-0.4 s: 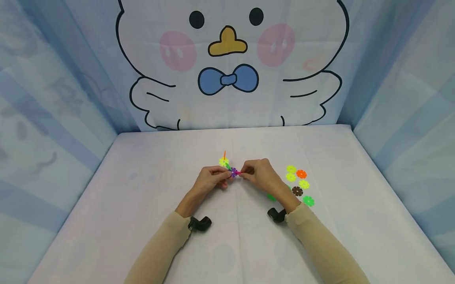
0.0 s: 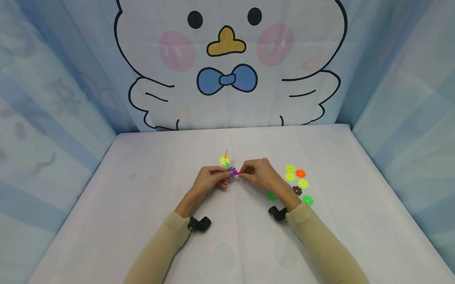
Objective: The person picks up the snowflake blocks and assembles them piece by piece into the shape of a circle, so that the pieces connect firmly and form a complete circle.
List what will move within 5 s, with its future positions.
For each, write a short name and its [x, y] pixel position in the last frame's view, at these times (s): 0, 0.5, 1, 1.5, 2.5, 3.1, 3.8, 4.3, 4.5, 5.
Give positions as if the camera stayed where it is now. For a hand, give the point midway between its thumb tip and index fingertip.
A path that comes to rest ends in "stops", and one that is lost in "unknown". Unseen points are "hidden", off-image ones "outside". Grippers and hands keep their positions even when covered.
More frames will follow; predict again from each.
green snowflake block: [272, 196] [272, 196] [272, 196] [272, 195] [260, 182] [248, 177] stops
right hand: [241, 176] [256, 180] [272, 194] [273, 196] [263, 181] [250, 176] stops

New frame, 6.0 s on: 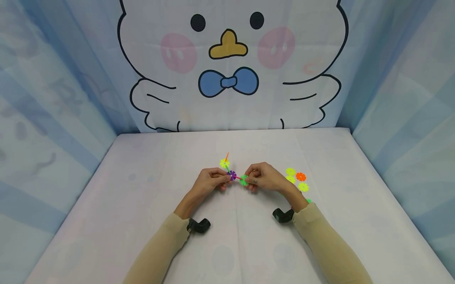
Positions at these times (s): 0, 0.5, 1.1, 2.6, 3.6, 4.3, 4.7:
right hand: [246, 180] [246, 179] [245, 177] [279, 167] [292, 171] stops

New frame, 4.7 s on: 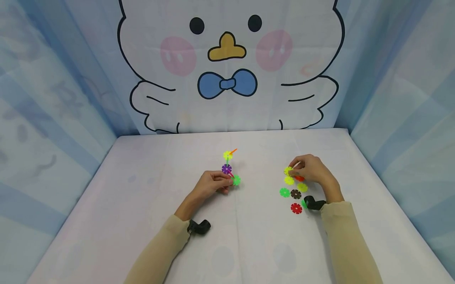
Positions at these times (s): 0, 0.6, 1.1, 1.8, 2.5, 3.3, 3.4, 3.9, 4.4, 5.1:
yellow snowflake block: [288, 170] [270, 172] [251, 176] [244, 179] stops
right hand: [289, 170] [273, 172] [255, 176] [248, 179] [247, 181] [245, 181] [244, 181] [244, 181] [243, 181] [247, 180]

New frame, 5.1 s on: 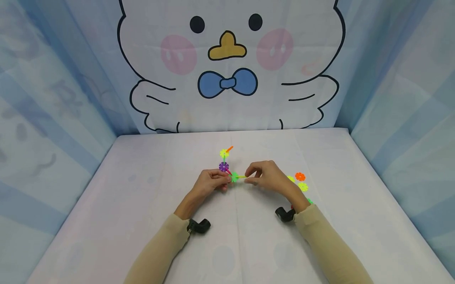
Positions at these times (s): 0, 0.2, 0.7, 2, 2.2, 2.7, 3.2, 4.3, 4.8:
orange snowflake block: [300, 177] [300, 177] [300, 177] [301, 175] [300, 175] [282, 172] [259, 175] [249, 178] [249, 179]
right hand: [247, 180] [258, 176] [294, 171] [303, 174] [301, 173] [283, 171] [260, 173] [250, 177] [250, 177]

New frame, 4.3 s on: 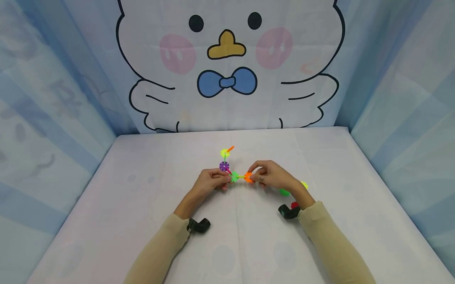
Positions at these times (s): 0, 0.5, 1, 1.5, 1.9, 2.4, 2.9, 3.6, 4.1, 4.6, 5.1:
multicolored snowflake block chain: [225, 166] [224, 167] [225, 167] [223, 166] [225, 165] [227, 161] stops
pink-red snowflake block: [230, 172] [229, 172] [229, 173] [228, 172] [229, 171] [229, 168] [230, 163] stops
green snowflake block: [235, 177] [234, 178] [234, 178] [233, 178] [234, 177] [232, 174] [230, 170] [227, 170] stops
yellow snowflake block: [242, 177] [241, 178] [240, 179] [240, 178] [240, 178] [238, 177] [234, 175] stops
orange snowflake block: [249, 177] [249, 179] [248, 179] [246, 179] [246, 180] [244, 181] [239, 180] stops
right hand: [250, 176] [250, 177] [250, 177] [248, 176] [248, 178] [247, 178] [243, 179] [252, 176] [285, 174] [290, 179] [291, 179]

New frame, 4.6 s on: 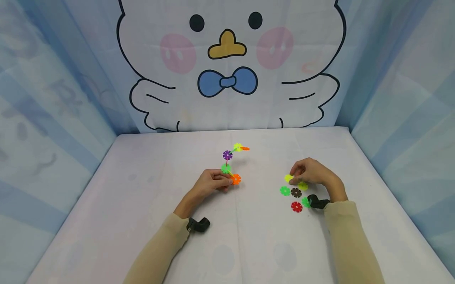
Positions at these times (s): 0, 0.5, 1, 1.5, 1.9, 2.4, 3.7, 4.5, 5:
yellow snowflake block: [289, 179] [289, 178] [289, 178] [280, 175] [265, 173] [250, 176] [243, 178] stops
right hand: [290, 179] [291, 179] [291, 177] [283, 175] [268, 174] [253, 177] [247, 180] stops

